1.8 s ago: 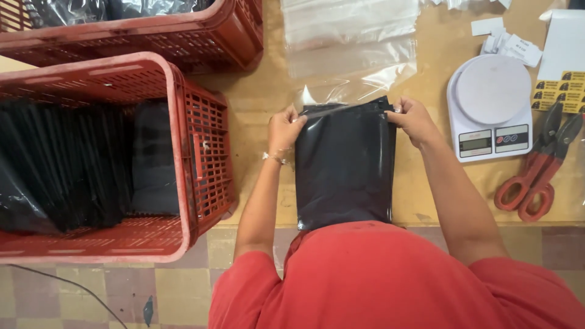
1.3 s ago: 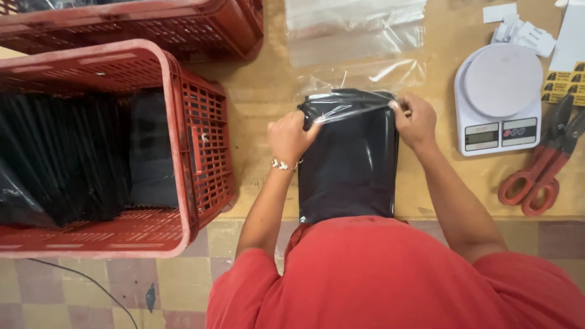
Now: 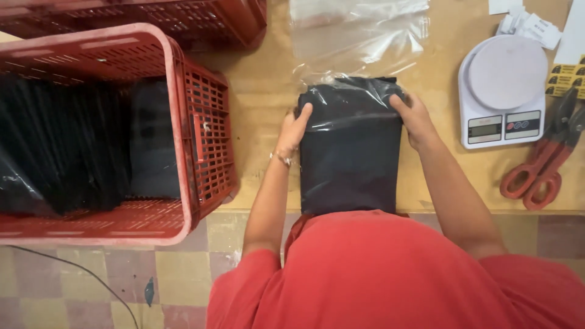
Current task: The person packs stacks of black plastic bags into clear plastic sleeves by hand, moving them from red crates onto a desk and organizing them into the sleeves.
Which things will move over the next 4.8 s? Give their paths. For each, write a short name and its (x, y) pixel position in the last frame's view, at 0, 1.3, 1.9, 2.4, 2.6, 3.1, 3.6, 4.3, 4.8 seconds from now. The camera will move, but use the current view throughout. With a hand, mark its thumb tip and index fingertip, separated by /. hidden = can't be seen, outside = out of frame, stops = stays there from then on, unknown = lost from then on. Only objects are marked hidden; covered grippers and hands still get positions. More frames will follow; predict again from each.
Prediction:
clear plastic sleeve: (352, 91) (346, 93) (348, 93) (350, 97) (350, 98) (339, 119) (339, 101) (351, 84) (363, 37)
left hand: (311, 101)/(305, 104) (320, 124)/(309, 117) (321, 126)/(308, 116) (326, 132)/(309, 122) (324, 138)/(307, 123) (319, 165)/(302, 146) (354, 111)/(337, 80) (374, 82)/(375, 82) (295, 110)/(273, 94)
right hand: (386, 92)/(393, 89) (381, 107)/(385, 108) (387, 110)/(390, 109) (398, 122)/(403, 114) (404, 126)/(405, 125) (396, 161)/(396, 154) (387, 103)/(387, 89) (375, 65)/(384, 62) outside

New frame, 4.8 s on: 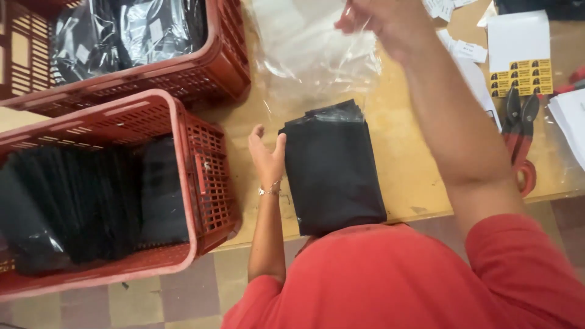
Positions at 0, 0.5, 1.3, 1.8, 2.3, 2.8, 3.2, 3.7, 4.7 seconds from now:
clear plastic sleeve: (318, 64) (358, 93) outside (584, 44) (584, 44) (584, 44) hidden hidden hidden
clear plastic sleeve: hidden hidden hidden (318, 50) (319, 46) (320, 45) (337, 93) (331, 101) (328, 135)
left hand: (282, 135)/(262, 125) (294, 126)/(286, 114) (350, 114)/(351, 116) (345, 73)/(334, 68) (323, 53)/(325, 53) (342, 53)/(344, 49) (359, 106)/(362, 105) (367, 140)/(361, 139) (313, 168)/(313, 168)
right hand: (348, 2)/(346, 10) outside outside unknown

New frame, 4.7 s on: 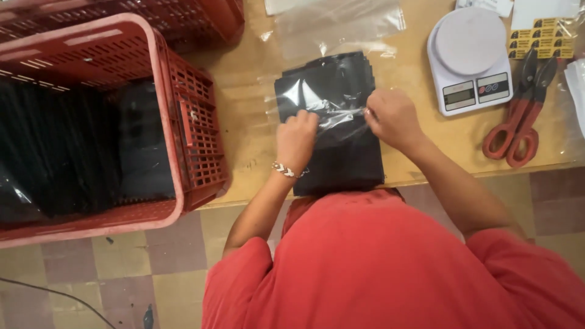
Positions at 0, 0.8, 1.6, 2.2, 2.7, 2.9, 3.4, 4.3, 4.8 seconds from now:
clear plastic sleeve: (329, 87) (321, 46) (317, 47) (318, 54) (315, 51) (313, 53) (311, 62) (317, 73) (321, 103)
left hand: (310, 123)/(309, 123) (271, 94)/(269, 92) (270, 82)/(283, 92) (276, 91)/(279, 97) (284, 91)/(272, 91) (280, 90)/(267, 96) (291, 97)/(277, 109) (286, 86)/(278, 92) (306, 141)/(295, 136)
right hand: (365, 108)/(375, 111) (390, 34)/(401, 30) (354, 75)/(352, 63) (365, 70)/(364, 80) (353, 67)/(365, 63) (368, 69)/(373, 60) (363, 73)/(375, 69) (358, 72)/(357, 73) (352, 137)/(358, 125)

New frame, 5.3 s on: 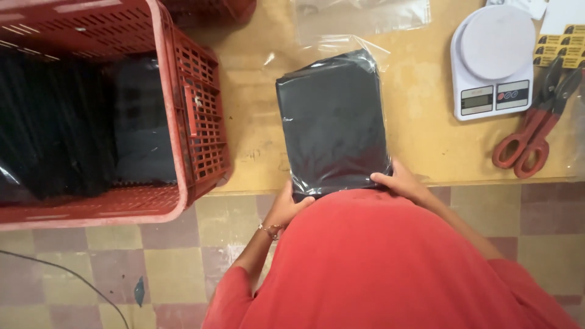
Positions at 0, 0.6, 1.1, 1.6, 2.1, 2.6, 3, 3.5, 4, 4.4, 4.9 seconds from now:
stack of black plastic bags: (334, 124) (339, 111) (331, 48) (309, 36) (326, 89) (323, 88) (324, 94) stops
clear plastic sleeve: (334, 114) (338, 99) (332, 55) (314, 44) (340, 103) (337, 99) (338, 99) (338, 99) (338, 99) (340, 100) (357, 106)
small white paper label: hidden hidden hidden hidden hidden hidden hidden (553, 2) (514, 7) (522, 8) (406, 175)
left hand: (318, 198)/(303, 181) (284, 149)/(280, 156) (228, 28)/(210, 34) (196, 57)/(198, 64) (358, 174)/(353, 167) (395, 149)/(394, 104) (440, 132)/(445, 105) (536, 137)/(533, 138) (419, 176)/(417, 175) (375, 166)/(363, 156) (380, 174)/(374, 176)
right hand: (365, 176)/(375, 162) (392, 128)/(401, 134) outside/(474, 5) unknown

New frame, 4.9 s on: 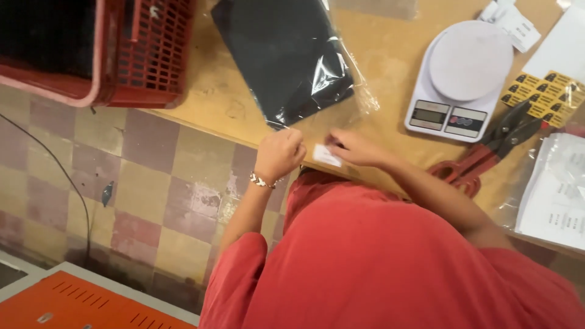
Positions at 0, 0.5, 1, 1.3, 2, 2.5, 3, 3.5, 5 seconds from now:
stack of black plastic bags: (283, 55) (283, 55) (283, 55) (277, 48) (285, 40) (285, 48) (276, 72) (278, 97) outside
clear plastic sleeve: (292, 66) (273, 64) (262, 61) (278, 62) (274, 47) (286, 56) (269, 80) (267, 106) outside
small white paper label: (327, 155) (277, 75) (240, 35) (239, 31) (246, 34) (253, 37) (238, 50) (231, 57) hidden
left hand: (302, 144)/(295, 144) (296, 153)/(292, 149) (291, 154)/(281, 153) (297, 71)/(291, 46) (305, 122)/(315, 112) (256, 94)/(246, 86) (252, 102)/(244, 102) (238, 119)/(229, 101) unknown
right hand: (332, 148)/(330, 142) (286, 94)/(282, 74) (248, 78)/(241, 47) (304, 76)/(316, 42) (297, 35)/outside (302, 48)/(335, 42) (283, 70)/(306, 80) (308, 94)/(306, 101) outside

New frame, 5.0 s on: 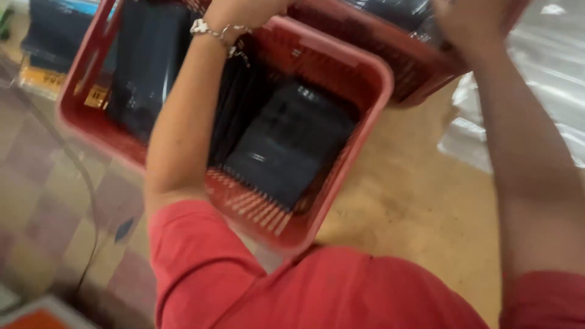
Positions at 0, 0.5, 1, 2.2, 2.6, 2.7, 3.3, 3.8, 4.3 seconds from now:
stack of black plastic bags: (291, 144) (294, 140) (291, 143) (311, 168) outside (408, 299) (442, 238) (446, 250) (442, 258)
right hand: (434, 7)/outside (365, 177)/(373, 154) (320, 228)/(318, 213) (332, 181)/(373, 125) (398, 210)/(410, 210) (418, 242)/(422, 236) (474, 259)/(469, 244) (475, 299)/(481, 309) (474, 307)/(474, 307)

